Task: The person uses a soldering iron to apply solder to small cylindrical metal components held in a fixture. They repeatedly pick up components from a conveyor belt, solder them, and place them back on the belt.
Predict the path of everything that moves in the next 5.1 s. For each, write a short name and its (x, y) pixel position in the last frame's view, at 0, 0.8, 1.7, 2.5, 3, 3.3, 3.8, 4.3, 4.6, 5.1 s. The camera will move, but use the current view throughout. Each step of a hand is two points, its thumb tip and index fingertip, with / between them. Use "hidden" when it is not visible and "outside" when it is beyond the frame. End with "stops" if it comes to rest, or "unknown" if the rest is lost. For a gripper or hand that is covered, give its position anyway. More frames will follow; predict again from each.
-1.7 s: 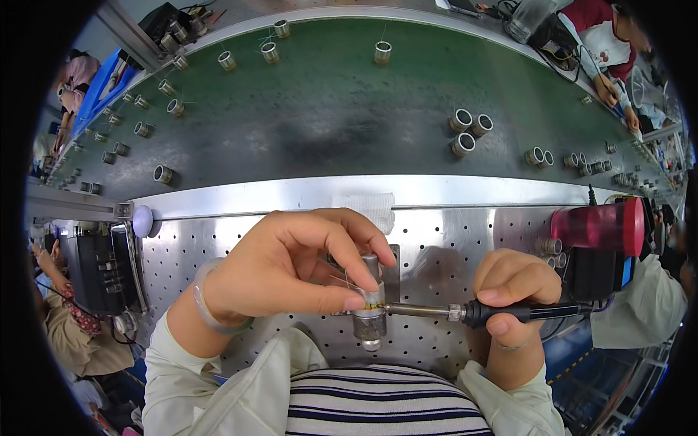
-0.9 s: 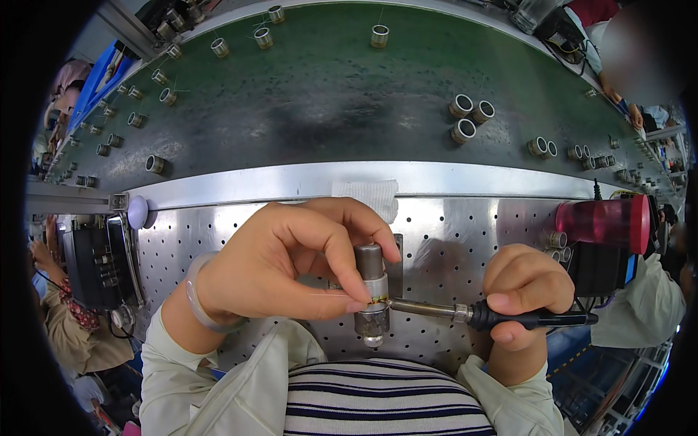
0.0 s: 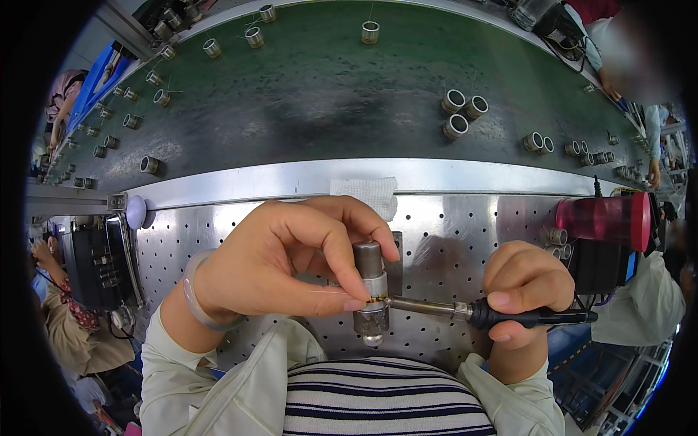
black-handled soldering iron: (491, 313) (499, 314) (509, 306) (517, 307) (523, 306) (526, 305) (544, 291) (538, 291) (539, 292) (537, 298)
small metal cylinder with wire leads: (373, 290) (386, 302) (398, 289) (410, 286) (418, 285) (424, 285) (430, 285) (432, 285) (436, 284) (440, 284)
left hand: (355, 305)/(354, 298) (388, 287)/(386, 280) (377, 304)/(377, 293) (396, 291)/(433, 244) (412, 286)/(442, 211) (423, 299)/(450, 206) (413, 299)/(448, 203) (422, 298)/(443, 206) (423, 297)/(447, 204) (429, 295)/(452, 206)
right hand: (474, 338)/(494, 301) (482, 335)/(504, 300) (498, 330)/(514, 294) (504, 337)/(520, 296) (508, 339)/(524, 297) (514, 334)/(528, 295) (543, 312)/(550, 278) (530, 311)/(542, 276) (529, 316)/(542, 282) (526, 321)/(541, 288)

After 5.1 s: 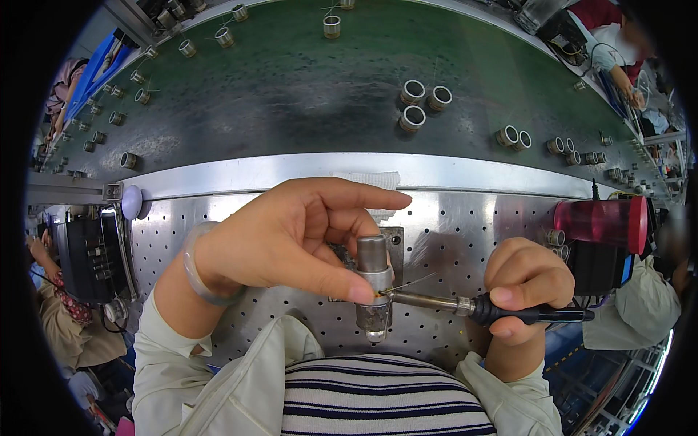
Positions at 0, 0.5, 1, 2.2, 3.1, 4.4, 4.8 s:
black-handled soldering iron: (491, 310) (495, 307) (520, 295) (529, 299) (528, 272) (517, 296) (514, 298)
small metal cylinder with wire leads: (375, 284) (380, 284) (387, 285) (407, 283) (171, 88) stops
small metal cylinder with wire leads: (412, 92) (412, 92) (412, 92) (412, 92) (412, 92) (417, 277) (423, 274)
left hand: (361, 296)/(399, 202) (370, 294)/(405, 202) (361, 278)/(417, 190) (394, 295)/(429, 192) (250, 77)/(240, 39) (397, 293)/(430, 239) (397, 299)/(402, 276)
right hand: (476, 334)/(495, 299) (479, 332)/(502, 292) (518, 316)/(528, 279) (521, 322)/(533, 287) (526, 281)/(533, 255) (509, 308)/(522, 279) (504, 313)/(520, 283)

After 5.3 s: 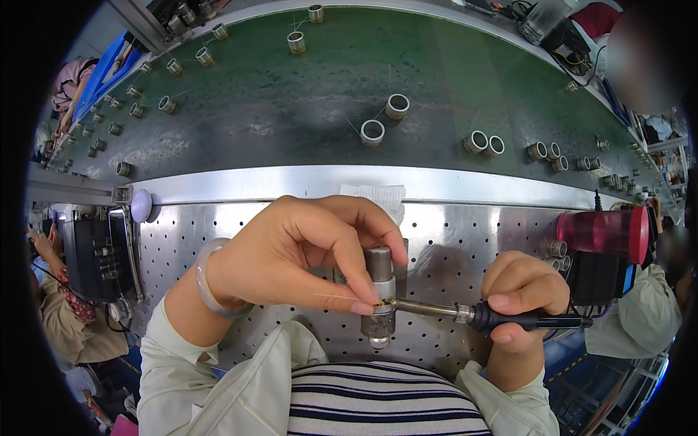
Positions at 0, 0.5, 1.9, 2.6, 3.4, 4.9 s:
black-handled soldering iron: (491, 317) (492, 318) (497, 310) (500, 311) (503, 308) (506, 307)
small metal cylinder with wire leads: (382, 292) (379, 295) (389, 292) (395, 292) (398, 291) (407, 289)
left hand: (363, 320)/(369, 300) (369, 299)/(410, 228) (375, 299)/(405, 209) (384, 296)/(415, 212) (387, 297)/(411, 205) (403, 296)/(417, 204)
right hand: (475, 340)/(495, 303) (478, 342)/(497, 306) (488, 333)/(503, 300) (487, 335)/(506, 298) (492, 329)/(508, 296) (496, 326)/(511, 295)

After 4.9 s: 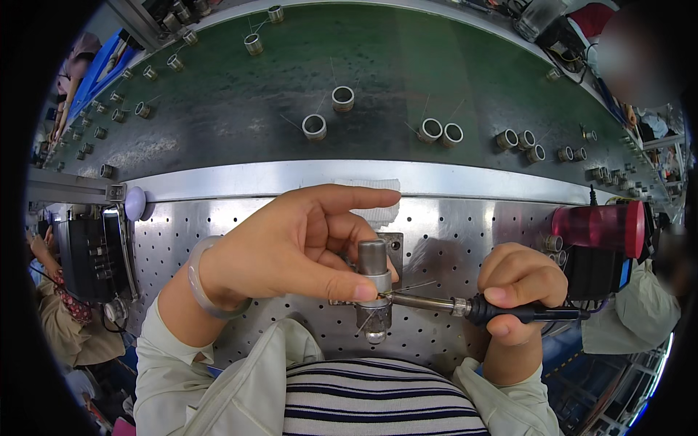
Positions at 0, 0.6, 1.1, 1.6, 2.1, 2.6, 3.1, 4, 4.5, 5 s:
black-handled soldering iron: (486, 310) (511, 293) (509, 281) (505, 275) (507, 282) (496, 305) (494, 304) (496, 308) (498, 308) (516, 298)
small metal cylinder with wire leads: (375, 289) (374, 275) (161, 99) stops
small metal cylinder with wire leads: (342, 98) (342, 98) (342, 98) (324, 97) (376, 252) (380, 287) (386, 284) (390, 283) (394, 283) (399, 283)
left hand: (371, 297)/(393, 200) (368, 279)/(396, 189) (181, 97)/(169, 86) (333, 108)/(325, 70) (357, 259)/(392, 219) (377, 290)/(397, 235) (371, 298)/(376, 281) (378, 287)/(408, 232) (383, 284)/(414, 216) (390, 291)/(413, 209)
right hand: (475, 330)/(492, 297) (511, 308)/(516, 276) (520, 288)/(518, 261) (505, 279)/(512, 257) (510, 291)/(516, 266) (491, 315)/(504, 289) (486, 319)/(501, 290) (481, 327)/(501, 297) (485, 333)/(503, 296) (503, 316)/(518, 287)

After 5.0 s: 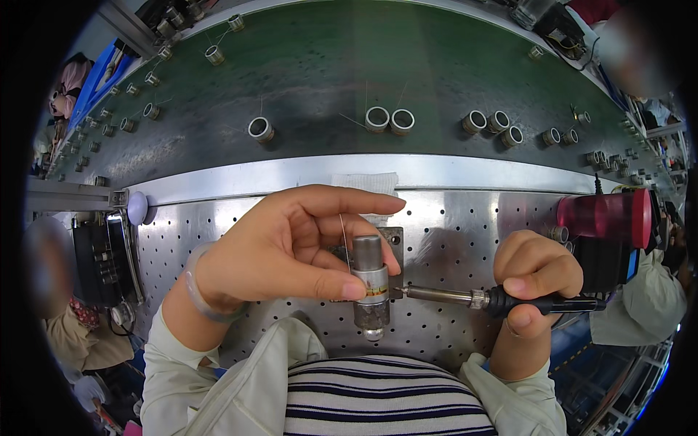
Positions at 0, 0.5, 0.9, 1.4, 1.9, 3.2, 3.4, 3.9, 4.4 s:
black-handled soldering iron: (505, 301) (500, 299) (497, 296) (500, 296) (495, 304) (528, 268) (516, 269) (509, 263) (510, 268)
small metal cylinder with wire leads: (371, 284) (373, 283) (375, 282) (378, 281) (377, 281) (218, 73) (152, 102) stops
small metal cylinder with wire leads: (376, 119) (376, 119) (376, 119) (376, 119) (376, 119) (376, 119) (376, 119) (376, 119) (358, 237)
left hand: (364, 293)/(394, 205) (365, 291)/(399, 199) (359, 290)/(393, 202) (367, 287)/(393, 199) (367, 287)/(393, 195) (233, 92)/(226, 60) (170, 100)/(159, 91) (331, 135)/(322, 107) (353, 261)/(357, 231)
right hand: (490, 319)/(508, 289) (490, 322)/(506, 288) (490, 318)/(504, 279) (490, 316)/(506, 281) (481, 330)/(500, 292) (540, 279)/(537, 249) (525, 280)/(527, 249) (510, 269)/(518, 244) (510, 277)/(521, 250)

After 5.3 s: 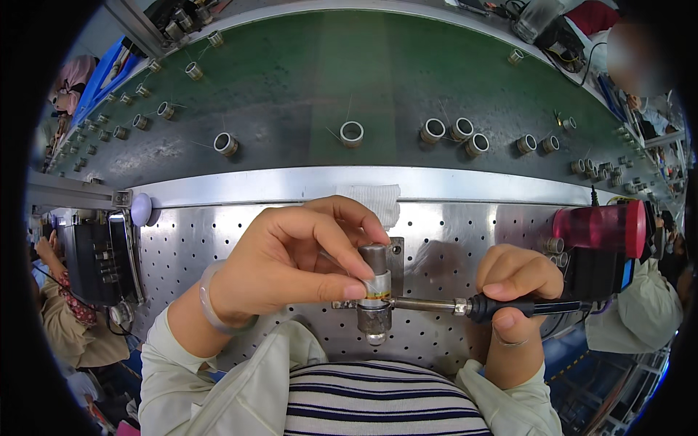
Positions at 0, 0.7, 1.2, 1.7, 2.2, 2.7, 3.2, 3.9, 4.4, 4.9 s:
black-handled soldering iron: (487, 307) (489, 307) (491, 310) (491, 309) (492, 309) (510, 296) (503, 296) (498, 303) (499, 306) (502, 300)
small metal cylinder with wire leads: (375, 289) (379, 289) (381, 288) (384, 288) (383, 289) (387, 289) (391, 288) (389, 288) (385, 290) (382, 289)
left hand: (361, 299)/(361, 271) (370, 309)/(364, 293) (367, 309)/(365, 296) (364, 301)/(375, 281) (388, 302)/(412, 217) (370, 301)/(408, 213) (388, 299)/(406, 214) (384, 297)/(406, 213) stops
right hand: (480, 320)/(494, 291) (481, 322)/(496, 294) (478, 332)/(497, 298) (477, 335)/(496, 298) (479, 331)/(497, 298) (507, 310)/(516, 281) (497, 313)/(508, 281) (487, 323)/(502, 292) (485, 329)/(502, 295) (499, 318)/(511, 285)

